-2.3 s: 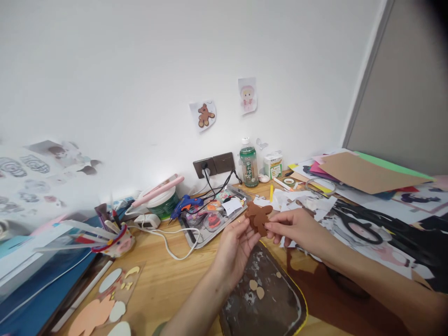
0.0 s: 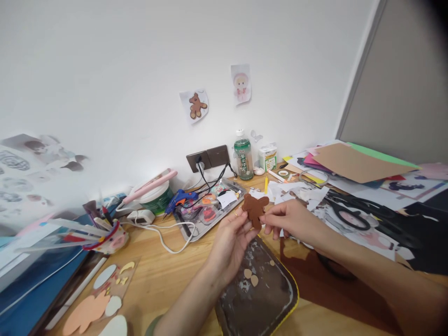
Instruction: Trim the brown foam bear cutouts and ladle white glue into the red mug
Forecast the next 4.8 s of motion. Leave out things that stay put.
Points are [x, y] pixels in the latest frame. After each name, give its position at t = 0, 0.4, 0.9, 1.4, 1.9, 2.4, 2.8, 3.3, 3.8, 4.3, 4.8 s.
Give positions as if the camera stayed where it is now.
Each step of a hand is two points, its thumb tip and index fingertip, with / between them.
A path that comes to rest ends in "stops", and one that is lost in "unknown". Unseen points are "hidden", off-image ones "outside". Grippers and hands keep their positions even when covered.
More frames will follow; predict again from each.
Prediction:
brown foam bear cutout: [255, 209] [256, 211] [252, 212] [251, 211] [248, 218] [252, 203] [256, 204] [255, 203] [255, 205] [250, 218] [238, 217]
left hand: [251, 213]/[257, 207] [252, 214]/[258, 211] [251, 215]/[254, 212] [248, 212]/[251, 205] [246, 210]/[251, 206] [253, 215]/[248, 206] [256, 216]/[256, 202] [255, 216]/[253, 202] [250, 210]/[253, 210] [253, 215]/[251, 211] [238, 210]/[236, 211]
right hand: [261, 218]/[266, 232] [262, 222]/[271, 235] [261, 204]/[272, 224] [258, 221]/[266, 235] [261, 211]/[261, 221] [263, 204]/[258, 203] [262, 211]/[255, 212] [263, 208]/[257, 208] [263, 207]/[256, 207] [260, 218]/[258, 223] [254, 229]/[257, 232]

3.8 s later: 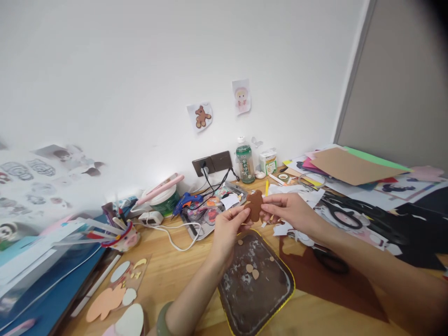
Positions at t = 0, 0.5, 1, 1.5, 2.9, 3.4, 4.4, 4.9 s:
brown foam bear cutout: [255, 205] [250, 217] [239, 216] [235, 210] [232, 208] [231, 208] [232, 209] [236, 213]
larger tan foam oval: [249, 268] [249, 268] [249, 268] hidden [258, 213] hidden hidden hidden
left hand: [250, 209]/[253, 210] [253, 213]/[252, 211] [239, 210]/[238, 211] [233, 206]/[235, 204] [231, 204]/[233, 201] [229, 204]/[231, 203] [231, 205]/[232, 203] [235, 208]/[235, 207]
right hand: [262, 207]/[255, 207] [259, 216]/[258, 221] [254, 227]/[258, 230] [251, 271]/[254, 274] [264, 213]/[261, 216] [261, 218]/[261, 222] [264, 221]/[260, 223] [261, 210]/[263, 213]

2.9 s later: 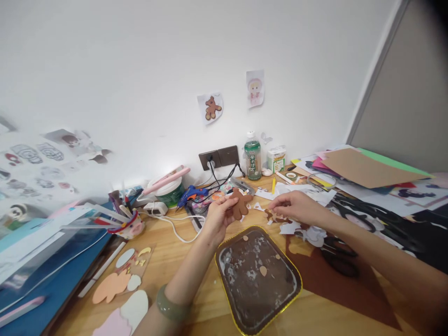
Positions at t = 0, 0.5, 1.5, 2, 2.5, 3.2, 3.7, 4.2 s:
brown foam bear cutout: [240, 203] [239, 203] [240, 204] [244, 208] [250, 209] stops
larger tan foam oval: [267, 210] hidden hidden hidden [259, 210] [260, 217] stops
left hand: [240, 199]/[241, 197] [238, 199]/[239, 198] [239, 200]/[240, 198] [244, 203]/[243, 202] [249, 203]/[246, 204] stops
right hand: [273, 210]/[269, 213] [268, 216]/[267, 219] [271, 218]/[266, 220] [271, 207]/[273, 210] [266, 216]/[264, 215] [265, 217]/[259, 217] [265, 220]/[259, 218] [269, 214]/[263, 211]

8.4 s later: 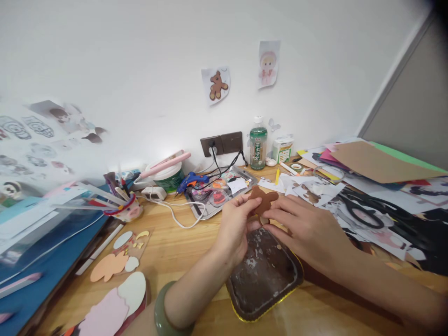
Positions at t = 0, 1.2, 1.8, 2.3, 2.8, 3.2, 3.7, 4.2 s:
brown foam bear cutout: [262, 203] [244, 192] [246, 192] [246, 192] [254, 198] [259, 204] [262, 205] [263, 204]
larger tan foam oval: hidden [249, 198] [251, 198] [251, 199] [259, 207] [266, 213] stops
larger tan foam oval: [265, 219] [242, 204] [244, 205] [244, 205] [251, 212] [258, 218] stops
small tan foam circle: hidden hidden hidden [269, 198] [277, 191] [274, 195] stops
left hand: [263, 200]/[261, 200] [243, 187]/[242, 182] [245, 187]/[244, 184] [244, 187]/[245, 184] [253, 194]/[252, 192] [259, 198]/[259, 197] stops
right hand: [269, 221]/[269, 223] [250, 227]/[252, 227] [249, 225]/[251, 230] [272, 199]/[271, 200] [279, 191]/[276, 187] [275, 195]/[275, 197] [272, 197]/[271, 199] [279, 184]/[275, 188]

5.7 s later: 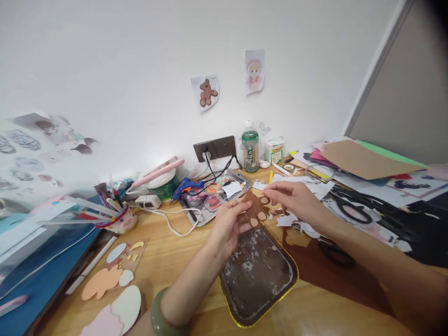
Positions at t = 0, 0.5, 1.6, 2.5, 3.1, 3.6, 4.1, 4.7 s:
brown foam bear cutout: [255, 207] [246, 202] [251, 208] [252, 207] [251, 207] [253, 205] [253, 205] [253, 195]
larger tan foam oval: [262, 216] [252, 211] hidden hidden hidden [259, 212] [260, 215] [258, 205]
larger tan foam oval: [254, 222] [246, 216] [259, 225] [260, 225] [259, 225] [252, 219] [252, 220] [251, 209]
small tan foam circle: [265, 200] [254, 196] hidden hidden hidden [261, 197] hidden hidden
small tan foam circle: [274, 249] [274, 249] hidden hidden hidden [246, 210] [247, 210] hidden
left hand: [254, 203]/[253, 200] [244, 200]/[244, 196] [254, 209]/[251, 205] [253, 208]/[251, 206] [254, 208]/[253, 205] [250, 202]/[246, 198] stops
right hand: [266, 190]/[263, 196] [276, 239]/[278, 243] [257, 215]/[255, 222] [259, 212]/[258, 217] [258, 214]/[257, 217] [271, 186]/[269, 191] [263, 199]/[263, 204] [265, 192]/[265, 199]

